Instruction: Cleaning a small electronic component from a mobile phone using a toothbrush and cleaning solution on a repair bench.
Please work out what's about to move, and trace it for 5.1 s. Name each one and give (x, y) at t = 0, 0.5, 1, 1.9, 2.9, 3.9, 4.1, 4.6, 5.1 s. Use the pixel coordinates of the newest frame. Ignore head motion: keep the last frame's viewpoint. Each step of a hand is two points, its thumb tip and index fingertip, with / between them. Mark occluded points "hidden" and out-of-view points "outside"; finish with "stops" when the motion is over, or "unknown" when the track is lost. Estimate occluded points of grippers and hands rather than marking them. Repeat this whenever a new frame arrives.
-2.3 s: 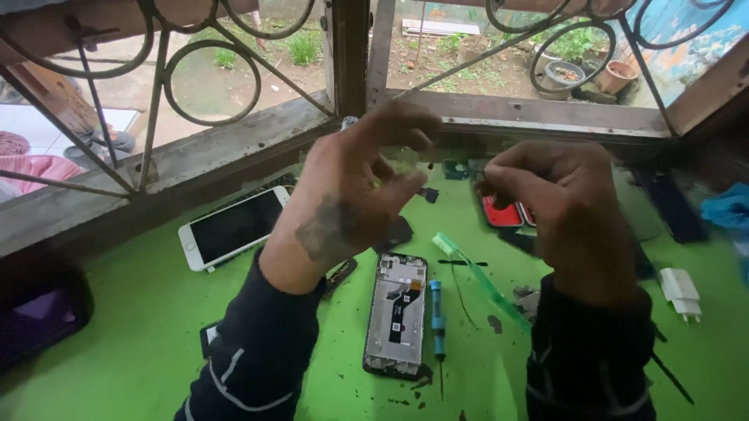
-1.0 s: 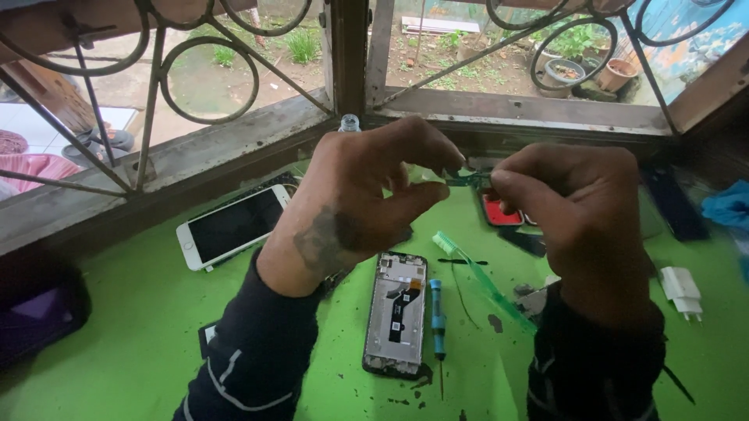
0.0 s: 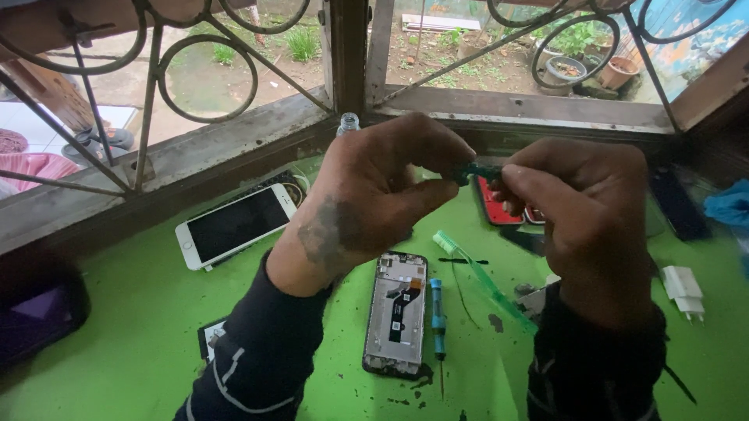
left hand: (457, 188)/(466, 164) (458, 189)/(466, 160) (470, 190)/(472, 167) (464, 179)/(469, 162) (464, 174)/(461, 174) (481, 215)/(472, 224) (480, 215)/(472, 217) (474, 204)/(463, 211) (449, 172)/(465, 123)
right hand: (509, 166)/(493, 201) (514, 169)/(495, 202) (517, 173)/(504, 214) (513, 165)/(501, 195) (514, 163)/(495, 212) (489, 177)/(491, 208) (485, 176)/(492, 211) (481, 190)/(479, 216) (489, 193)/(483, 226)

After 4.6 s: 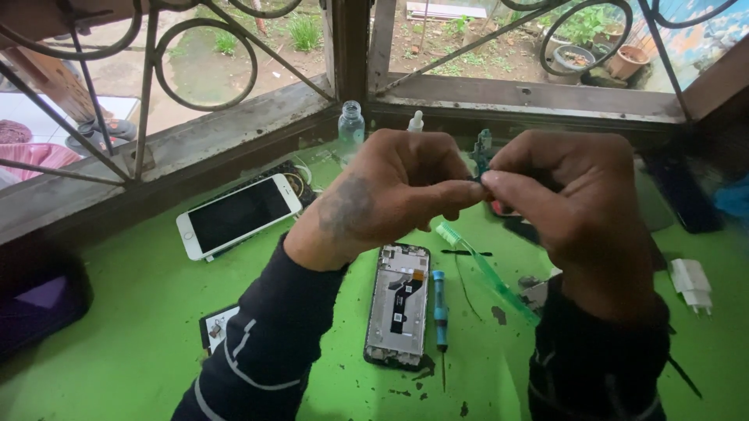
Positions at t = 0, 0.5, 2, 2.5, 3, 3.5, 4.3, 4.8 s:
small green circuit board: (482, 158) (483, 170) (488, 145) (487, 139) (489, 136) (491, 139) (483, 143) (491, 146)
left hand: (478, 194)/(466, 201) (453, 160)/(470, 109) (459, 149)/(458, 139) (459, 144)/(458, 135) (457, 141)/(455, 138) (449, 138)/(460, 128) (461, 139)/(463, 135) (475, 149)/(466, 147)
right hand: (486, 179)/(484, 206) (493, 183)/(487, 217) (501, 163)/(487, 193) (504, 152)/(487, 177) (523, 144)/(484, 175) (502, 149)/(488, 179) (497, 150)/(484, 174) (515, 143)/(499, 183)

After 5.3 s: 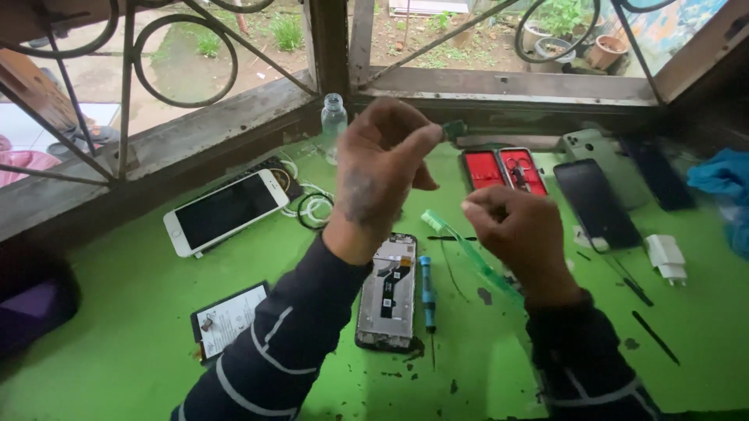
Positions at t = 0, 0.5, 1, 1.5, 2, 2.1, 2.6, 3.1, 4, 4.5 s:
small green circuit board: (452, 130) (408, 220) (413, 223) (407, 224) (403, 227) (402, 227) (399, 227) (398, 235) (398, 240) (396, 243)
green toothbrush: (473, 255) (473, 254) (467, 252) (475, 235) (472, 227) (472, 226) (461, 242) (456, 256) stops
left hand: (441, 132)/(431, 135) (397, 218)/(394, 218) (403, 223)/(397, 220) (397, 219)/(398, 222) (397, 220)/(398, 215) (398, 218)/(395, 209) (393, 218)/(397, 203) (403, 224)/(409, 214) (413, 224)/(410, 235) (413, 220)/(410, 233)
right hand: (468, 202)/(470, 203) (471, 241)/(472, 237) (463, 259)/(472, 251) (473, 241)/(476, 239) (470, 237)/(467, 228) (470, 240)/(468, 221) (456, 258)/(448, 238) (454, 261)/(446, 247) (452, 260)/(445, 248) (451, 266)/(444, 253)

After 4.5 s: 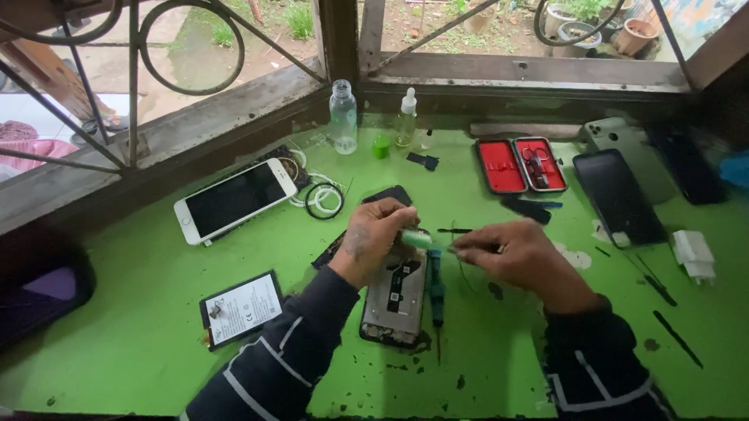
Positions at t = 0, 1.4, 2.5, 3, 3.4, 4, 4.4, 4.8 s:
small green circuit board: (405, 234) (404, 227) (400, 213) (399, 225) (400, 230) stops
green toothbrush: (462, 251) (465, 244) (472, 231) (463, 242) (462, 244) (461, 243) (467, 237) (459, 249)
left hand: (423, 210)/(420, 224) (411, 206)/(415, 215) (406, 207)/(402, 191) (386, 193)/(410, 193) (399, 193)/(426, 205) stops
right hand: (461, 258)/(455, 245) (462, 248)/(456, 238) (471, 234)/(465, 224) (460, 243)/(455, 234) (461, 245)/(456, 234) (459, 244)/(455, 235) (461, 244)/(458, 236) (457, 250)/(452, 242)

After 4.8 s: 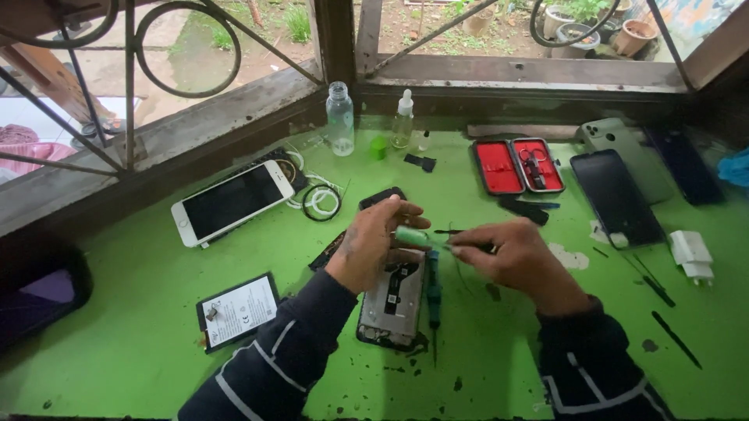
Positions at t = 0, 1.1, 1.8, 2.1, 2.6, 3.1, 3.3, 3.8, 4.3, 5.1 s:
small green circuit board: (397, 233) (398, 233) (401, 232) (403, 230) (399, 234) (399, 232) (404, 234) (406, 233) (451, 243) (521, 259)
green toothbrush: (456, 250) (463, 240) (480, 218) (470, 237) (459, 256) (465, 242) (470, 237) (469, 231) (508, 199) (531, 186)
left hand: (395, 194)/(420, 210) (396, 195)/(419, 211) (400, 198)/(418, 200) (398, 215)/(410, 195) (393, 192)/(424, 200) (393, 193)/(420, 202) (395, 194)/(421, 202) (400, 194)/(422, 200) (412, 238)/(428, 215) (511, 243)/(526, 231)
right hand: (454, 251)/(449, 243) (461, 244)/(459, 236) (477, 226)/(474, 217) (468, 237)/(464, 231) (455, 256)/(454, 251) (463, 245)/(459, 239) (467, 238)/(464, 231) (468, 234)/(464, 229) (512, 198)/(508, 196) (531, 185)/(530, 183)

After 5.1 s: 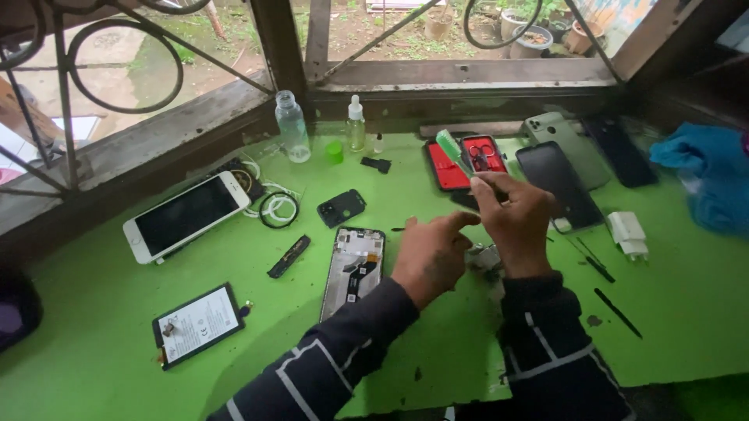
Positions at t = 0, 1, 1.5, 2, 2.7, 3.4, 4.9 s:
small green circuit board: (476, 250) (448, 254) (448, 254) (448, 254) (448, 254) (448, 254) hidden
green toothbrush: (476, 180) (442, 203) (433, 206) (433, 207) (434, 207) (433, 208) (412, 224)
tiny phone camera module: (169, 329) (171, 326) (172, 326) (173, 328) (159, 322) (362, 201) (367, 210)
left hand: (466, 236)/(479, 223) (201, 274)/(203, 254) (180, 338)/(170, 315) (181, 335)/(172, 327) (155, 331)/(155, 322) (359, 201)/(354, 195) (364, 211)/(363, 203)
right hand: (476, 180)/(476, 177) (442, 202)/(440, 199) (436, 207)/(434, 204) (435, 209)/(434, 205) (433, 209)/(432, 205) (427, 211)/(426, 206) (410, 220)/(404, 217)

